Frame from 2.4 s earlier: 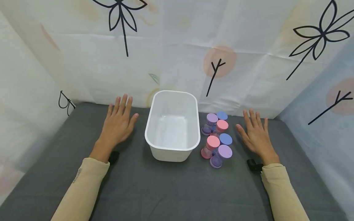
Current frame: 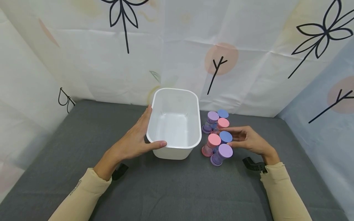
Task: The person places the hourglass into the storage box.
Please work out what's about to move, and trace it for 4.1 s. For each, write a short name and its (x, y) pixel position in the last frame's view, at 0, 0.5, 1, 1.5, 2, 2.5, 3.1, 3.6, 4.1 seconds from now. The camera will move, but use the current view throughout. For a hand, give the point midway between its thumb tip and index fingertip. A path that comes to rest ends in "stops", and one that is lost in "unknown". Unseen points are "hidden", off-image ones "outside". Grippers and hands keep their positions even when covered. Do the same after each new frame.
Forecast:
blue hourglass: (223, 141) (227, 139) (245, 126) (251, 122) (217, 103) (183, 94) (171, 109) (174, 112) (173, 113)
right hand: (224, 138) (231, 135) (253, 122) (256, 111) (216, 91) (176, 82) (161, 97) (163, 102) (166, 104)

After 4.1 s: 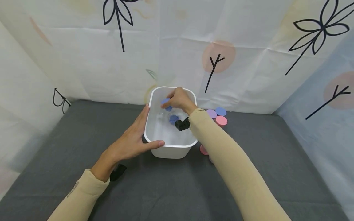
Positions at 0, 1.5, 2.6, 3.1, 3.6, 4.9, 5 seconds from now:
blue hourglass: (170, 112) (163, 110) stops
right hand: (163, 103) (160, 103) (169, 87) (192, 97) (211, 115) (221, 150) (221, 150)

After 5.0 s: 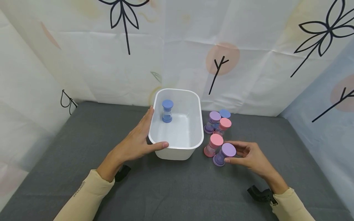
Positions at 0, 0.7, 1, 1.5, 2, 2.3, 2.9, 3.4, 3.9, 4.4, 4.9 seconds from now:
purple hourglass: (223, 155) (235, 150) (244, 142) (245, 128) (232, 120) (211, 113) (177, 104) (169, 109) (170, 115) (172, 121) (165, 121)
right hand: (225, 152) (237, 147) (247, 137) (247, 121) (231, 110) (207, 103) (167, 97) (159, 102) (160, 110) (162, 118) (164, 118)

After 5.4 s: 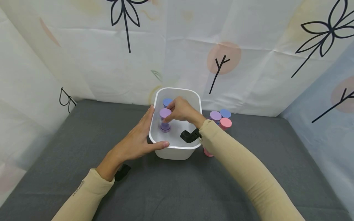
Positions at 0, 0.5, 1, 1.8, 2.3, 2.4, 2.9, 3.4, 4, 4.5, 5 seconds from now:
pink hourglass: (207, 153) (207, 153) (207, 153) (207, 153) (207, 153) (207, 153) (207, 153) (212, 146) (212, 146) (218, 137) (228, 134)
right hand: (163, 117) (164, 117) (167, 112) (198, 112) (215, 129) (216, 131) (216, 136) (214, 141) (213, 143) (221, 132) (230, 123)

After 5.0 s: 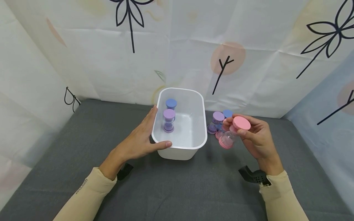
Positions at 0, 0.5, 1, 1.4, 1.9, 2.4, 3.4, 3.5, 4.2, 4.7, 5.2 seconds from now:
pink hourglass: (233, 133) (228, 129) (194, 117) (175, 119) (174, 125) (176, 131) (172, 131) (168, 130) stops
right hand: (234, 123) (223, 120) (185, 108) (164, 112) (161, 118) (164, 127) (163, 129) (164, 129) (165, 127) (164, 124) (167, 121)

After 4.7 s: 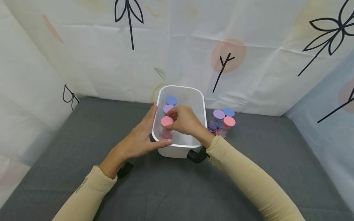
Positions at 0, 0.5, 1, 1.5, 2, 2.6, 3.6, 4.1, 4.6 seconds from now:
pink hourglass: (226, 128) (226, 128) (226, 128) (226, 128) (226, 128) (226, 128) (224, 129) (225, 128) (240, 115)
right hand: (164, 123) (167, 119) (181, 113) (205, 115) (222, 112) (233, 113) (225, 124) (225, 124) (242, 106)

